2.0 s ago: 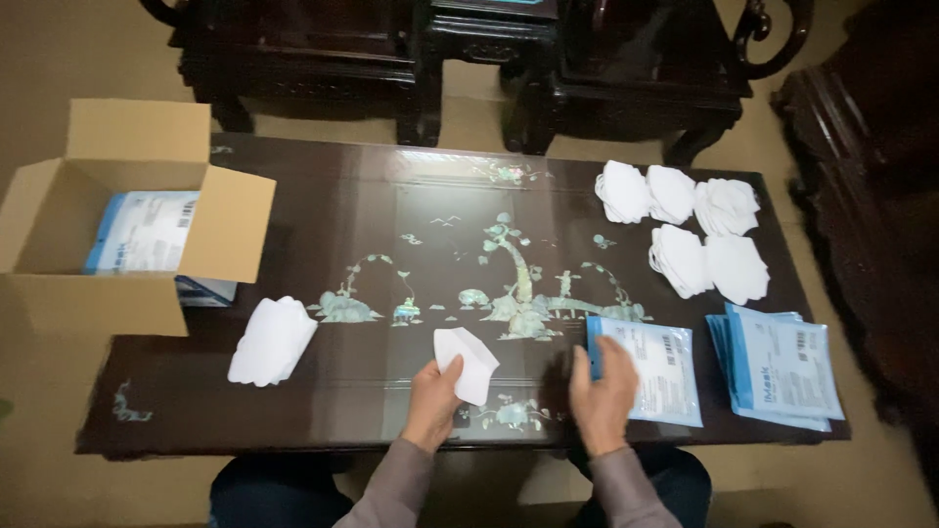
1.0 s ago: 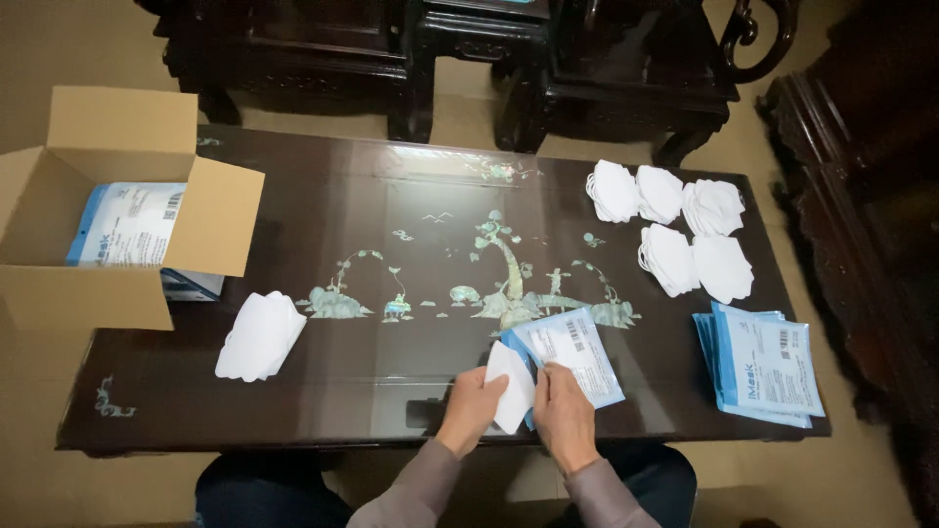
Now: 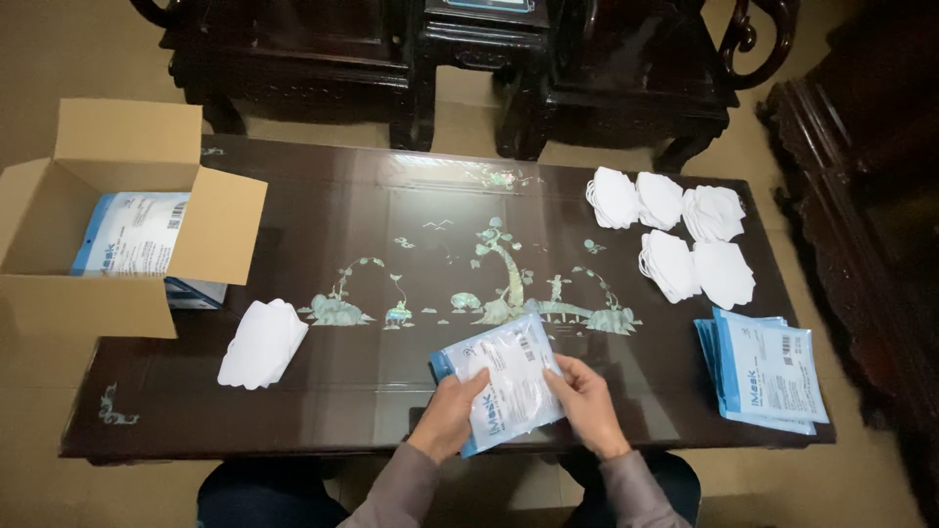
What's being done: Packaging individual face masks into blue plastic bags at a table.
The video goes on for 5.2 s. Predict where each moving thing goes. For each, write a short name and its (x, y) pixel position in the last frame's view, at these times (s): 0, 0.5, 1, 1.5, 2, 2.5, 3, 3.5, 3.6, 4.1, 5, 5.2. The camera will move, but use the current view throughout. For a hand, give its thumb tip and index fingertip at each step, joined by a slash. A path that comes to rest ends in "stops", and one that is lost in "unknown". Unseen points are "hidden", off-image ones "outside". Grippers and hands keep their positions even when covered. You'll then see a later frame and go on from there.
blue and white plastic mask bag: (500, 381) (493, 381) (496, 381) (623, 372) (637, 378) stops
white folded face mask: (264, 343) (264, 343) (264, 343) (264, 343) (264, 343) (271, 332) (265, 335) (445, 363) (458, 347) (463, 359) (455, 370) (456, 370)
left hand: (488, 373)/(502, 367) (480, 368)/(479, 372) (475, 383)/(477, 356) (428, 367)/(415, 332) (429, 366)/(413, 333) (284, 342)/(246, 335) (270, 346)/(249, 333) (428, 355)/(422, 341) (435, 345)/(433, 341) (455, 372)/(454, 363) (452, 364)/(457, 362) (454, 364)/(456, 362)
right hand: (547, 375)/(543, 360) (512, 380)/(525, 350) (484, 382)/(490, 348) (609, 371)/(617, 341) (503, 375)/(509, 340) (491, 376)/(502, 341) (493, 375)/(501, 340) (469, 380)/(467, 380) (473, 369)/(472, 375) (484, 373)/(477, 365) (587, 365)/(616, 351) (596, 372)/(615, 369)

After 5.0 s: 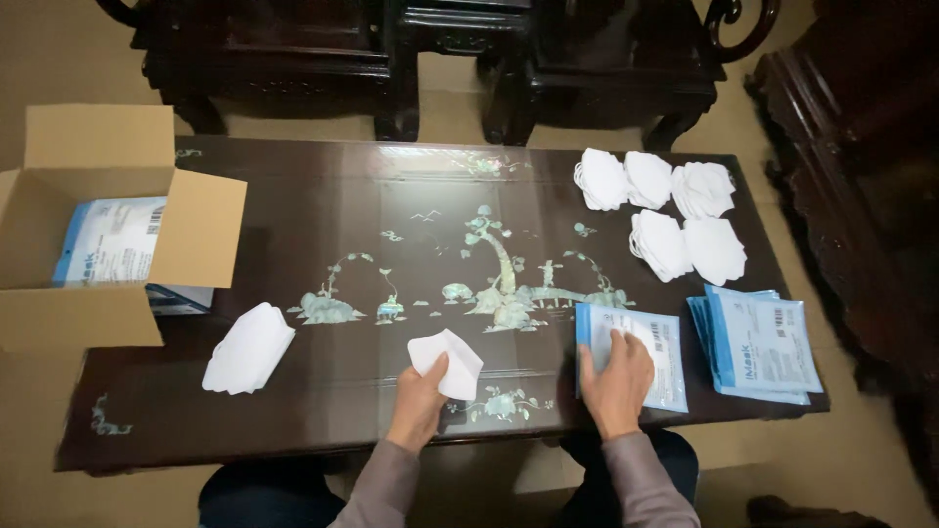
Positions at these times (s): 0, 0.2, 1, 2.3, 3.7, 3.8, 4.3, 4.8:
blue and white plastic mask bag: (631, 356) (634, 357) (547, 365) (493, 364) (637, 356) stops
white folded face mask: (448, 362) (449, 363) (500, 379) hidden hidden hidden hidden hidden
left hand: (445, 356)/(450, 354) (446, 356)/(449, 354) (510, 375)/(513, 384) (476, 361)/(466, 363) (360, 338)/(344, 315) (321, 329)/(299, 303) (242, 371)/(205, 357) (261, 372)/(246, 374)
right hand: (580, 350)/(608, 334) (590, 357)/(608, 352) (518, 387)/(523, 385) (485, 368)/(490, 333) (494, 359)/(504, 326) stops

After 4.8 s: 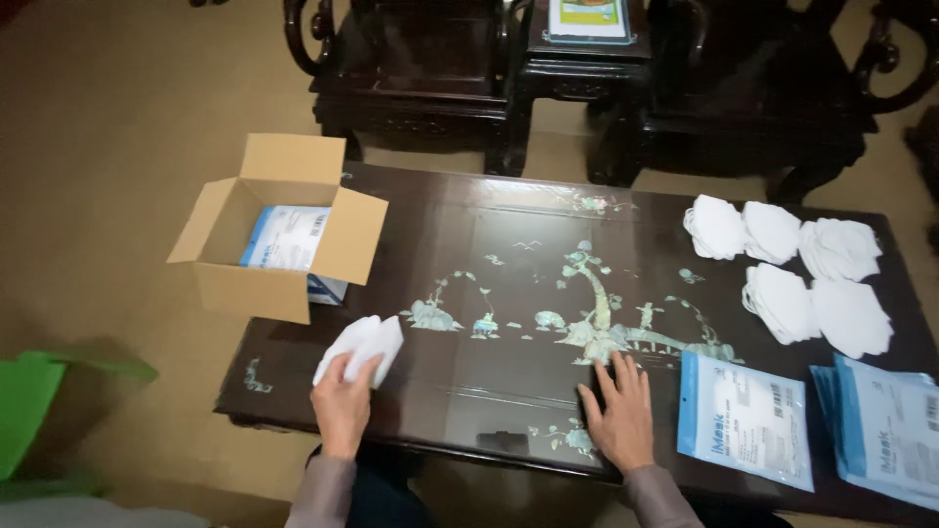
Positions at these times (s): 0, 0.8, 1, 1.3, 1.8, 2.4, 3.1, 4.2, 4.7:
blue and white plastic mask bag: (744, 419) (744, 419) (744, 419) (744, 419) (744, 419) (753, 420) (657, 404) (594, 406) (587, 388)
white folded face mask: (373, 349) (541, 359) (540, 390) (537, 395) (535, 386) (538, 390) (595, 421) hidden hidden
left hand: (379, 359)/(367, 359) (537, 378)/(533, 374) (533, 393)/(536, 379) (505, 367)/(535, 363) (537, 381)/(541, 381) (542, 383)/(544, 383) (598, 414)/(600, 415) (573, 394)/(565, 398) (566, 386)/(537, 364)
right hand: (583, 390)/(598, 362) (556, 381)/(556, 380) (565, 388)/(559, 381) (554, 386)/(555, 391) (685, 397)/(715, 389) (697, 420)/(712, 423) (628, 427)/(636, 416) (642, 407)/(640, 390) (605, 398)/(628, 372)

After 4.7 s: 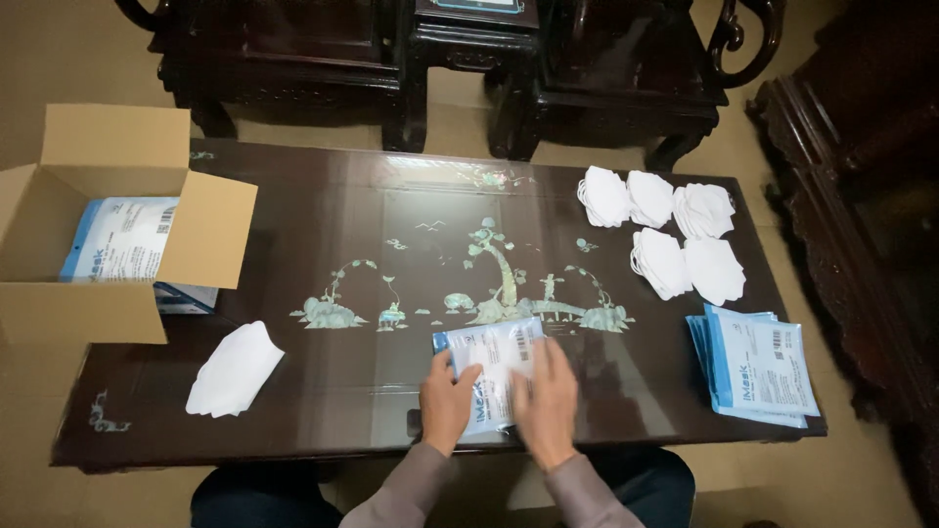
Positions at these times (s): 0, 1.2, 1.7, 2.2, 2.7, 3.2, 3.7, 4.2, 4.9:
blue and white plastic mask bag: (493, 375) (625, 378) (625, 378) (625, 378) (625, 378) (625, 378) (625, 378) (625, 378) (609, 366)
white folded face mask: (238, 370) (238, 370) (238, 370) (248, 358) (282, 362) (455, 345) (448, 392) (445, 369) (498, 377)
left hand: (477, 369)/(447, 350) (421, 367)/(403, 333) (323, 353)/(314, 340) (252, 371)/(216, 365) (276, 373)/(271, 381) (445, 352)/(434, 349) (443, 385)/(449, 365) (445, 364)/(451, 367) (495, 375)/(499, 379)
right hand: (516, 374)/(535, 346) (530, 371)/(543, 338) (501, 370)/(516, 338) (503, 357)/(517, 333) (503, 364)/(516, 337) (455, 372)/(458, 374) (480, 368)/(468, 366) (492, 366)/(495, 357) (565, 378)/(572, 384)

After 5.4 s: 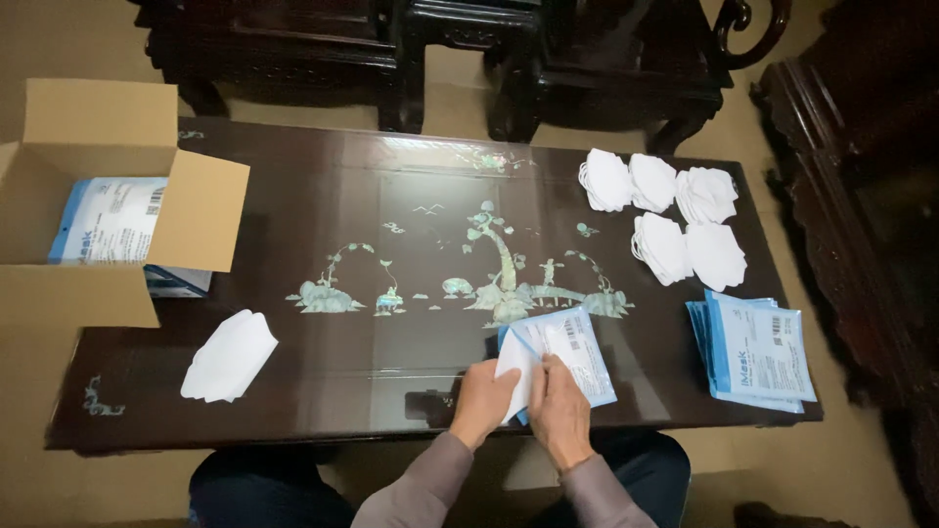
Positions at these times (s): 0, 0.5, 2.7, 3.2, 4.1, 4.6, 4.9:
blue and white plastic mask bag: (559, 361) (531, 365) hidden hidden (638, 363) stops
white folded face mask: (230, 356) (230, 356) hidden hidden (245, 349) (244, 349) (256, 356)
left hand: (514, 372)/(516, 385) (511, 350)/(533, 360) unknown
right hand: (536, 373)/(542, 364) (503, 398)/(507, 396) unknown

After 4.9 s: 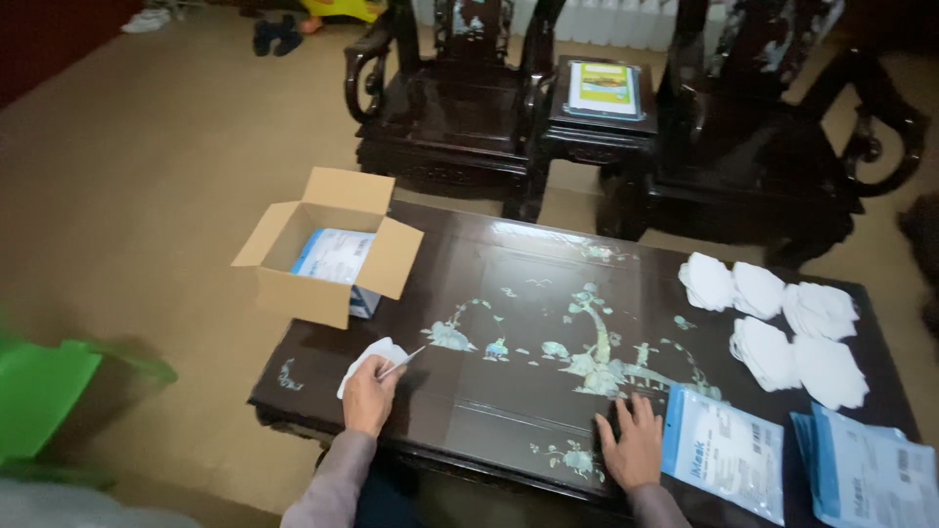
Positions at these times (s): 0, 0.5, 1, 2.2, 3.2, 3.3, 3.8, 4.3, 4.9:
blue and white plastic mask bag: (723, 452) (723, 452) (723, 452) (723, 452) (725, 450) (724, 450) (632, 433) (624, 432) (614, 430)
white folded face mask: (399, 364) (525, 401) (556, 386) (530, 410) (551, 430) (550, 432) (578, 433) (584, 432) (573, 434)
left hand: (405, 371)/(385, 378) (526, 395)/(521, 368) (546, 395)/(548, 401) (534, 400)/(542, 397) (554, 420)/(557, 426) (553, 420)/(557, 425) (581, 424)/(584, 428) (589, 431)/(589, 444) (584, 437)/(589, 438)
right hand: (599, 417)/(618, 397) (540, 407)/(539, 404) (569, 388)/(563, 391) (637, 408)/(651, 402) (671, 448)/(694, 444) (680, 446)/(690, 444) (608, 440)/(612, 443) (599, 441)/(609, 436) (589, 446)/(594, 451)

